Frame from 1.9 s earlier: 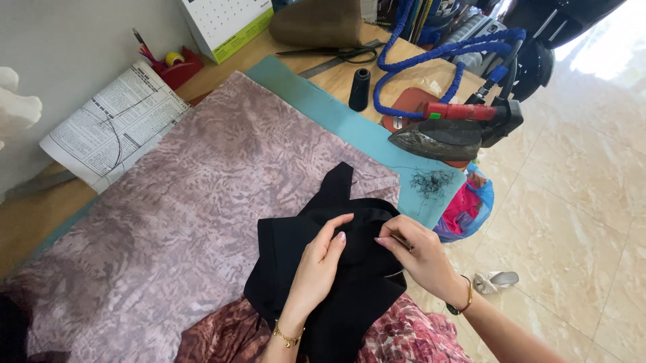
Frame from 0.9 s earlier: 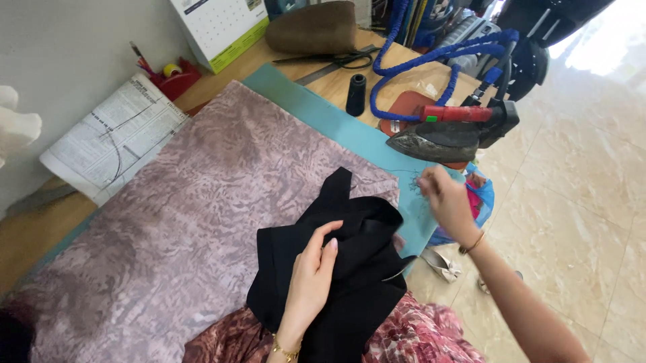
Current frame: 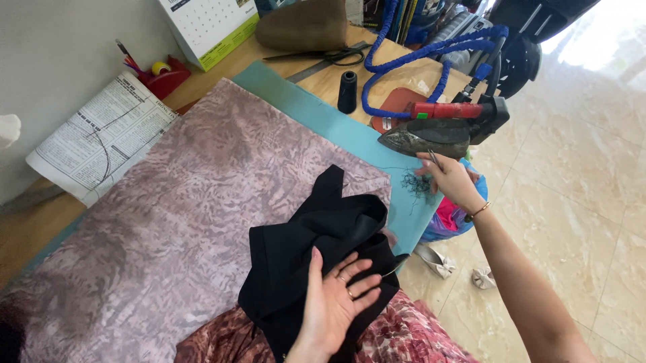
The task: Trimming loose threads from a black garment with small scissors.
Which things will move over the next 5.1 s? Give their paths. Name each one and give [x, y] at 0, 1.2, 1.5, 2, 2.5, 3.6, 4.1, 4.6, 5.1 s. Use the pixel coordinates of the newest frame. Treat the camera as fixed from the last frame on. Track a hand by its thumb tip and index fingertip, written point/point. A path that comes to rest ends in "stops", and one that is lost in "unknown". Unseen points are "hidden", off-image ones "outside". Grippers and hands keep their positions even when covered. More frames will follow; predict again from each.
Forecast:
small metal thread snips: [435, 160] [395, 262] [405, 252] [371, 255] [371, 255] [393, 250] [393, 248] [394, 246] [391, 251]
left hand: [316, 254]/[357, 255] [319, 245]/[328, 246] [317, 246]/[335, 241] [335, 251]/[343, 244] [335, 252]/[343, 245] [339, 252]/[345, 241] [346, 253]/[349, 243] [339, 250]/[348, 243] [341, 246]/[348, 240]
right hand: [426, 163]/[418, 155] [392, 259]/[387, 247] [393, 255]/[388, 236] [364, 263]/[356, 238] [364, 263]/[358, 238] [371, 249]/[377, 236] [370, 253]/[372, 247] [372, 248]/[371, 231] [375, 247]/[378, 239]

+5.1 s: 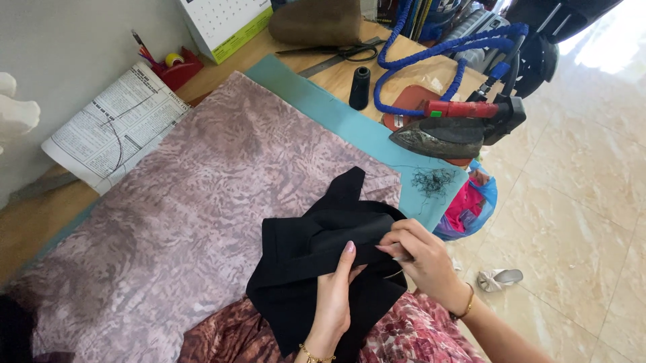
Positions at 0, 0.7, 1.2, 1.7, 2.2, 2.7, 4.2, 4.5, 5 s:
small metal thread snips: [401, 254] [396, 261] [424, 203] [443, 163] [416, 199] [380, 249] [391, 260] [413, 219] [440, 169]
left hand: [350, 246]/[357, 240] [348, 247]/[354, 239] [324, 244]/[333, 240] [399, 295]/[395, 275] [361, 247]/[359, 237] [348, 236]/[347, 255] [354, 232]/[345, 247] [349, 234]/[346, 243] [343, 254]/[346, 247]
right hand: [386, 249]/[389, 241] [378, 251]/[380, 244] [399, 236]/[387, 226] [437, 169]/[437, 155] [430, 171]/[439, 155] [376, 255]/[381, 259] [383, 252]/[379, 246] [428, 196]/[423, 186] [432, 179]/[430, 165]

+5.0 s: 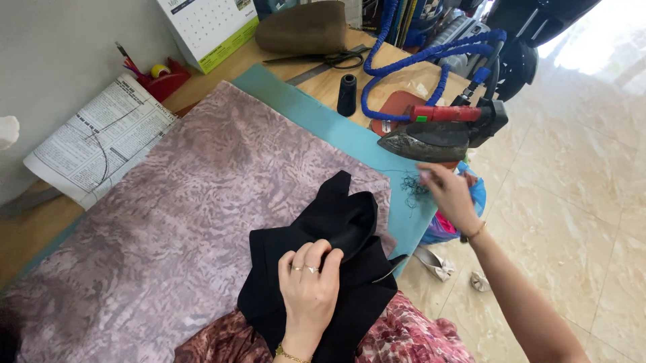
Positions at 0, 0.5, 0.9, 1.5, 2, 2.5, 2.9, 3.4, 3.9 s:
small metal thread snips: [428, 170] hidden hidden hidden hidden [364, 252] [364, 252] [383, 252] [381, 243]
left hand: [334, 257]/[337, 249] [298, 268]/[301, 263] [285, 259]/[289, 257] [315, 250]/[323, 260] [340, 249]/[342, 254] [341, 247]/[351, 247] [343, 250]/[348, 244] [346, 252]/[352, 247] [351, 254]/[358, 253]
right hand: [420, 181]/[418, 167] [395, 203]/[388, 193] [400, 234]/[403, 231] [403, 246]/[411, 243] [442, 229]/[424, 218] [368, 258]/[355, 235] [366, 258]/[355, 234] [369, 256]/[368, 239] [366, 242]/[371, 239]

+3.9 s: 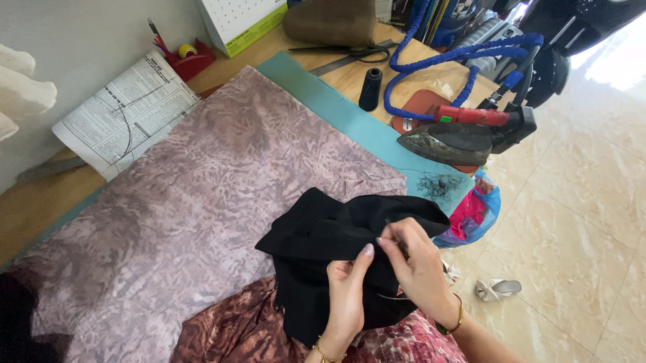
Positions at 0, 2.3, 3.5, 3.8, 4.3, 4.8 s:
small metal thread snips: [400, 242] [429, 268] [402, 277] [401, 275] [403, 273] [406, 272]
left hand: [367, 251]/[375, 250] [364, 335]/[360, 318] [373, 242]/[380, 225] [373, 242]/[382, 225] stops
right hand: [384, 239]/[390, 237] [408, 287]/[418, 274] [400, 280]/[406, 285] [399, 279]/[407, 279] [401, 278]/[407, 274] [385, 277]/[391, 260]

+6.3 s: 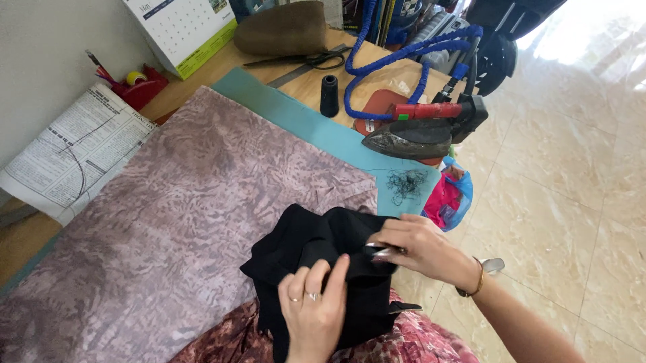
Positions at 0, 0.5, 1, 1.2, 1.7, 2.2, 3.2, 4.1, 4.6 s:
small metal thread snips: [387, 250] [401, 278] [412, 262] [411, 293] [383, 279] [354, 264] [366, 257] [379, 262] [372, 287]
left hand: [342, 280]/[344, 261] [365, 283]/[385, 304] [379, 304]/[396, 312] [339, 266]/[370, 284] [332, 260]/[335, 251] [333, 267]/[345, 263] [326, 263]/[338, 256] [343, 267]/[346, 260] [339, 261]/[348, 271]
right hand: [378, 267]/[370, 245] [395, 294]/[371, 262] [408, 260]/[402, 247] [402, 271]/[403, 264] [400, 249]/[402, 230] [355, 272]/[338, 236] [366, 266]/[357, 238] [360, 266]/[358, 251] [361, 289]/[362, 279]

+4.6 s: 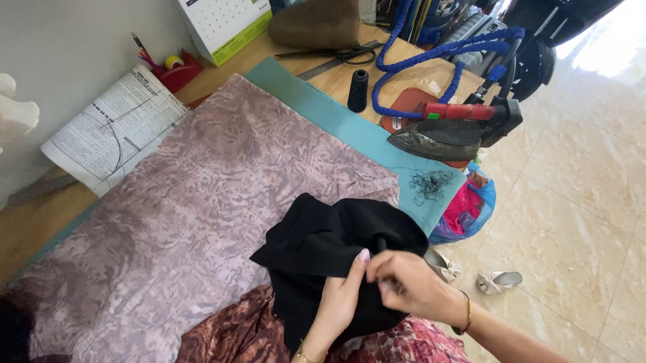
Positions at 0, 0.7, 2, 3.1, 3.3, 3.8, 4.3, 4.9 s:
black garment: [337, 268] [334, 269] [338, 268] [338, 268] [338, 269] [338, 271] [341, 271] [353, 265]
small metal thread snips: [395, 284] [439, 174] [398, 260] [399, 251] [414, 244] [416, 240] [456, 174] [448, 159]
left hand: [362, 256]/[369, 267] [398, 312]/[388, 288] [364, 235]/[368, 220] [365, 235]/[363, 220] [363, 235]/[363, 220] [363, 235]/[365, 223] [356, 233]/[358, 225] [459, 317]/[451, 301]
right hand: [383, 285]/[385, 275] [430, 177]/[434, 179] [397, 264]/[398, 269] [401, 261]/[387, 236] [409, 248]/[399, 230] [400, 245]/[405, 239] [442, 182]/[445, 180] [440, 172]/[434, 162]

